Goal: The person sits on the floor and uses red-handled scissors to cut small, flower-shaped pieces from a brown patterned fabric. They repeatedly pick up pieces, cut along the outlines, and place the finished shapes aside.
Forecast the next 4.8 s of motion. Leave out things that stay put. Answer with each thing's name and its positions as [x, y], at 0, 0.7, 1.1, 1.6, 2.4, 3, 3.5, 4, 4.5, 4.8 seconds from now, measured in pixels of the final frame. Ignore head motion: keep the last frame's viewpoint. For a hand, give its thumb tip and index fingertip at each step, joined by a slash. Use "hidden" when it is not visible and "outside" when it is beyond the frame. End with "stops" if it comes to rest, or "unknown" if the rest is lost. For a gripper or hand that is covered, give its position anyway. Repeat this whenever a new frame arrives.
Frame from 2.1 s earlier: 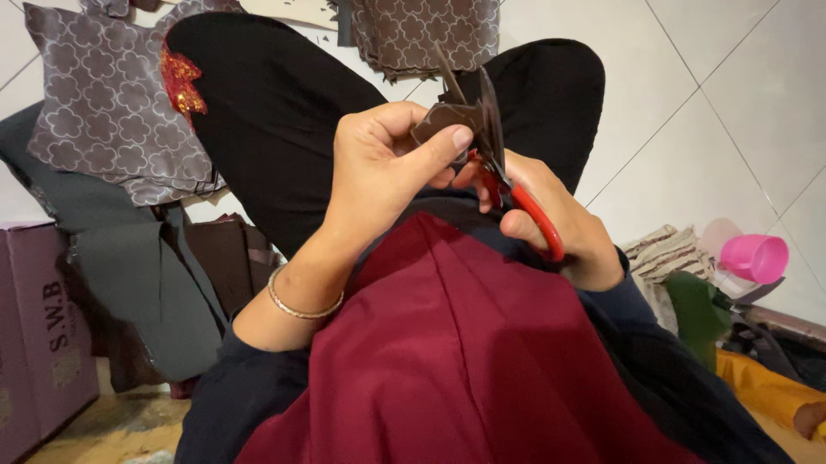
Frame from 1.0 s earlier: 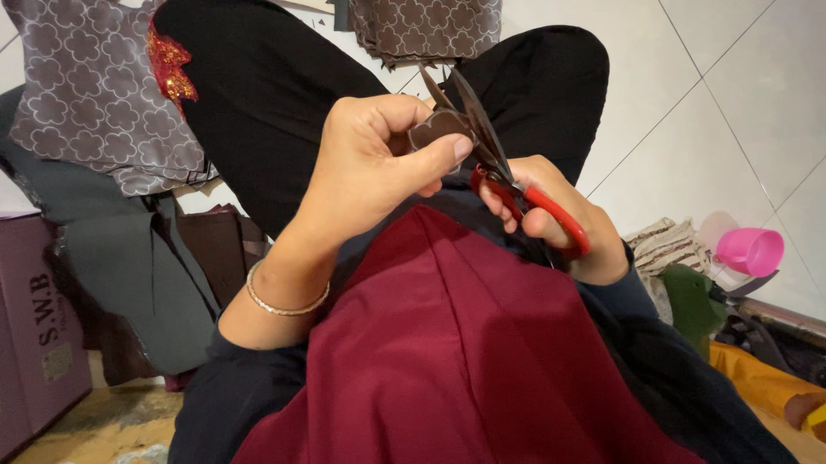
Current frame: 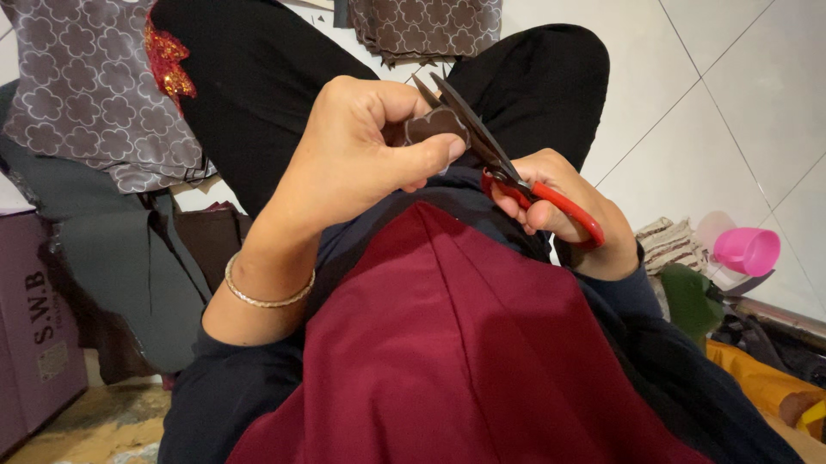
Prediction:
red-handled scissors: [511, 177] [513, 178] [511, 178] [543, 101] [557, 105] [513, 146] [511, 154] [521, 144] [563, 106] [562, 106]
small brown fabric flower: [436, 130] [432, 130] [429, 131] [459, 139] [477, 111] [467, 107] [468, 112] [463, 115] [489, 125] [486, 117]
left hand: [456, 144]/[443, 148] [450, 145]/[425, 155] [446, 146]/[413, 159] [475, 159]/[455, 129] [476, 107]/[479, 91] [468, 107]/[468, 82] [466, 112]/[468, 88] [467, 113]/[472, 92] [445, 108]/[493, 87] [472, 127]/[480, 92]
right hand: [550, 219]/[521, 212] [545, 220]/[529, 217] [542, 217]/[533, 217] [503, 147]/[488, 135] [509, 137]/[494, 135] [538, 208]/[472, 168] [548, 211]/[488, 189] [541, 196]/[495, 179] [510, 137]/[506, 142] [511, 134]/[503, 139]

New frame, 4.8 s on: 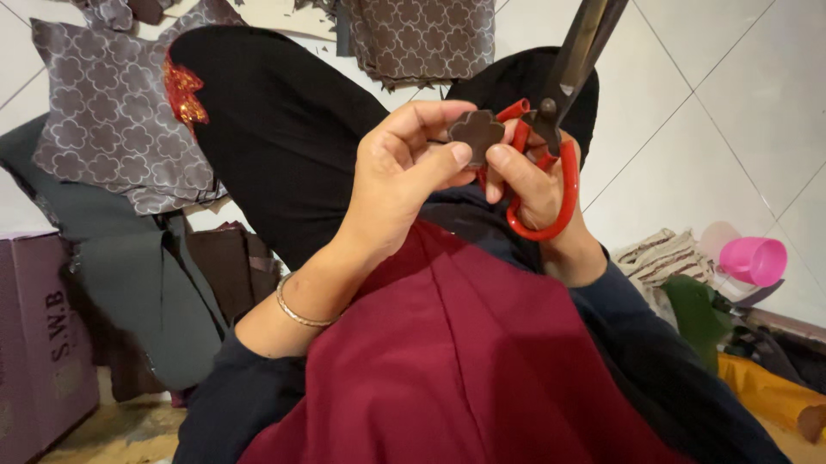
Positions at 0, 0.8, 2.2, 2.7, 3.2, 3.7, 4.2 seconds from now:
red-handled scissors: [546, 122] [554, 118] [502, 189] [506, 194] [509, 194] [520, 181] [518, 170]
small brown fabric flower: [475, 134] [463, 131] [403, 107] [407, 108] [407, 102] [415, 105] [417, 111]
left hand: [460, 143]/[468, 112] [465, 140]/[458, 119] [419, 121]/[402, 90] [425, 120]/[411, 92] [426, 119]/[412, 87] [427, 119]/[423, 89] [429, 120]/[422, 95]
right hand: [499, 149]/[493, 154] [496, 148]/[492, 150] [489, 240]/[503, 213] [493, 242]/[512, 223] [496, 241]/[524, 224] [503, 230]/[513, 210] [515, 218]/[493, 179]

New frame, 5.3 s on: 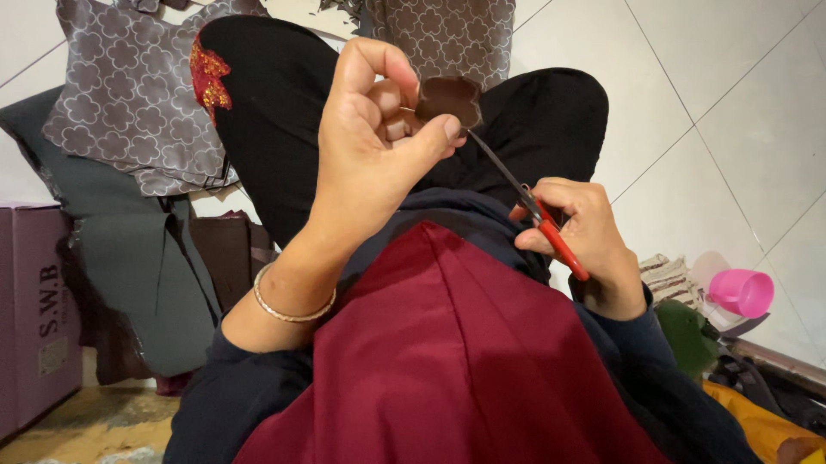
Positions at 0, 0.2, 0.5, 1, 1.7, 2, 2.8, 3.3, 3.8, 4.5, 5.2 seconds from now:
red-handled scissors: [527, 197] [529, 201] [529, 204] [529, 205] [530, 207] [539, 203] [531, 202] [530, 204] [533, 205] [536, 204] [641, 115]
small brown fabric flower: [449, 101] [457, 102] [456, 109] [459, 111] [458, 112] [474, 107] [471, 106] [471, 111] [476, 116] [480, 116] [487, 100]
left hand: [450, 119]/[411, 84] [455, 124]/[433, 103] [459, 140]/[460, 95] [459, 143]/[470, 91] [455, 141]/[469, 92] [464, 138]/[483, 86] [460, 140]/[484, 86] [461, 142]/[488, 89] [463, 145]/[490, 94] [465, 144]/[496, 91] [498, 135]/[492, 74]
right hand: [513, 249]/[524, 216] [516, 252]/[525, 221] [517, 256]/[525, 223] [521, 260]/[526, 228] [522, 254]/[535, 238] [530, 244]/[543, 232] [523, 243]/[538, 235] [521, 245]/[538, 236] [522, 247]/[542, 241] [523, 247]/[548, 237] [537, 163]/[569, 146]

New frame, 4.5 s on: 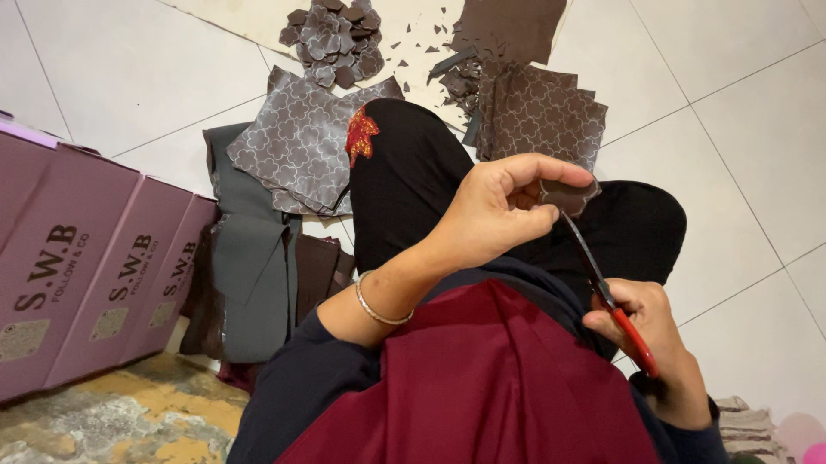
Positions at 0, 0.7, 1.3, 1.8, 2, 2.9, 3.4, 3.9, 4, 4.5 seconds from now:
red-handled scissors: [601, 287] [707, 222] [697, 211] [700, 205] [687, 208] [597, 241] [596, 251] [591, 257] [589, 256] [588, 249]
small brown fabric flower: [568, 193] [575, 184] [581, 208] [577, 216] [574, 221] [568, 210] stops
left hand: [551, 211]/[584, 178] [579, 211]/[582, 166] [580, 223]/[571, 176] [580, 227]/[586, 208] [582, 224]/[581, 214] [571, 213]/[573, 212] [570, 214]/[568, 207] [570, 213]/[560, 200] [572, 214]/[558, 201] [568, 211]/[553, 201]
right hand: [583, 322]/[608, 322] [608, 244]/[640, 236] [603, 225]/[632, 228] [603, 227]/[629, 228] [598, 232]/[624, 228] [621, 287]/[568, 254] [629, 304]/[553, 263] [627, 310]/[546, 262] [628, 310]/[545, 260] [632, 291]/[550, 260]

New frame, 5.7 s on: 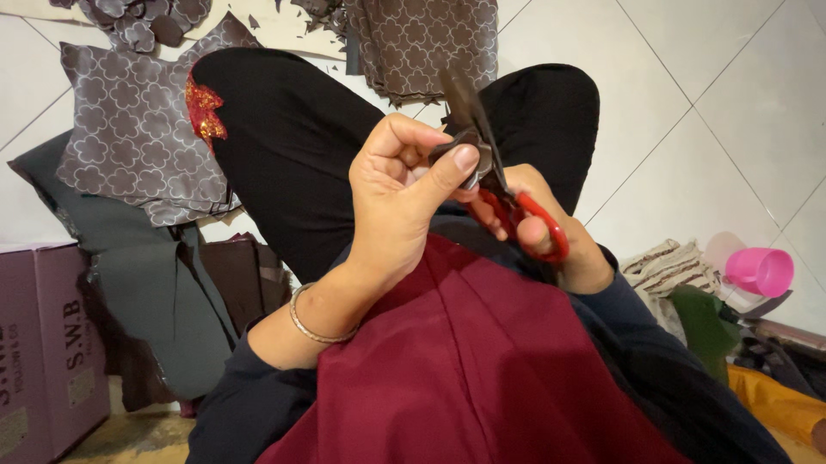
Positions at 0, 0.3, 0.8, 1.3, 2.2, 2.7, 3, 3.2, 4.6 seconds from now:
red-handled scissors: [497, 183] [508, 182] [523, 187] [526, 186] [547, 114] [537, 93] [525, 93] [521, 98] [498, 179]
small brown fabric flower: [461, 155] [456, 158] [457, 161] [460, 162] [469, 142] [471, 123] [462, 125] [459, 128] [452, 146]
left hand: [463, 152]/[446, 143] [461, 154]/[448, 143] [466, 161]/[456, 146] [471, 162]/[463, 146] [467, 135]/[467, 128] [422, 116]/[450, 125] [428, 122]/[442, 120] [442, 128]/[445, 116] [460, 147]/[448, 99]
right hand: [548, 230]/[483, 215] [564, 233]/[489, 211] [581, 243]/[492, 197] [583, 243]/[515, 211] [504, 166]/[500, 152] [491, 127]/[485, 134] [480, 130]/[478, 135] [475, 138]/[475, 139] [534, 237]/[460, 195]

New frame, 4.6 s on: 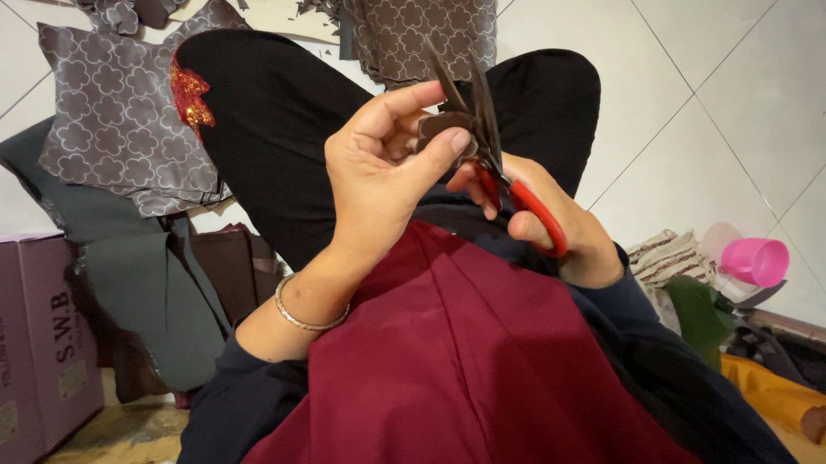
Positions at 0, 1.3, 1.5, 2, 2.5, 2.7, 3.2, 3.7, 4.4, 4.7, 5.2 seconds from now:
red-handled scissors: [496, 169] [509, 176] [513, 177] [514, 179] [514, 178] [514, 179] [514, 177] [513, 174] [513, 167] [511, 154] [579, 104]
small brown fabric flower: [448, 134] [450, 142] [451, 141] [455, 144] [459, 143] [458, 143] [460, 144] [456, 143] [455, 138] [457, 128] [462, 104]
left hand: [457, 135]/[444, 84] [462, 145]/[457, 107] [464, 144]/[460, 106] [468, 145]/[462, 105] [470, 147]/[463, 106] [469, 147]/[462, 105] [469, 152]/[465, 110] [468, 147]/[463, 107] [468, 141]/[467, 94] [464, 127]/[461, 83] [449, 104]/[446, 88]
right hand: [533, 230]/[456, 185] [559, 225]/[510, 207] [560, 223]/[506, 206] [575, 226]/[502, 210] [577, 228]/[496, 208] [580, 226]/[498, 207] [579, 234]/[492, 208] [560, 217]/[507, 201] [580, 213]/[509, 206] [552, 222]/[483, 173] [550, 168]/[522, 114]

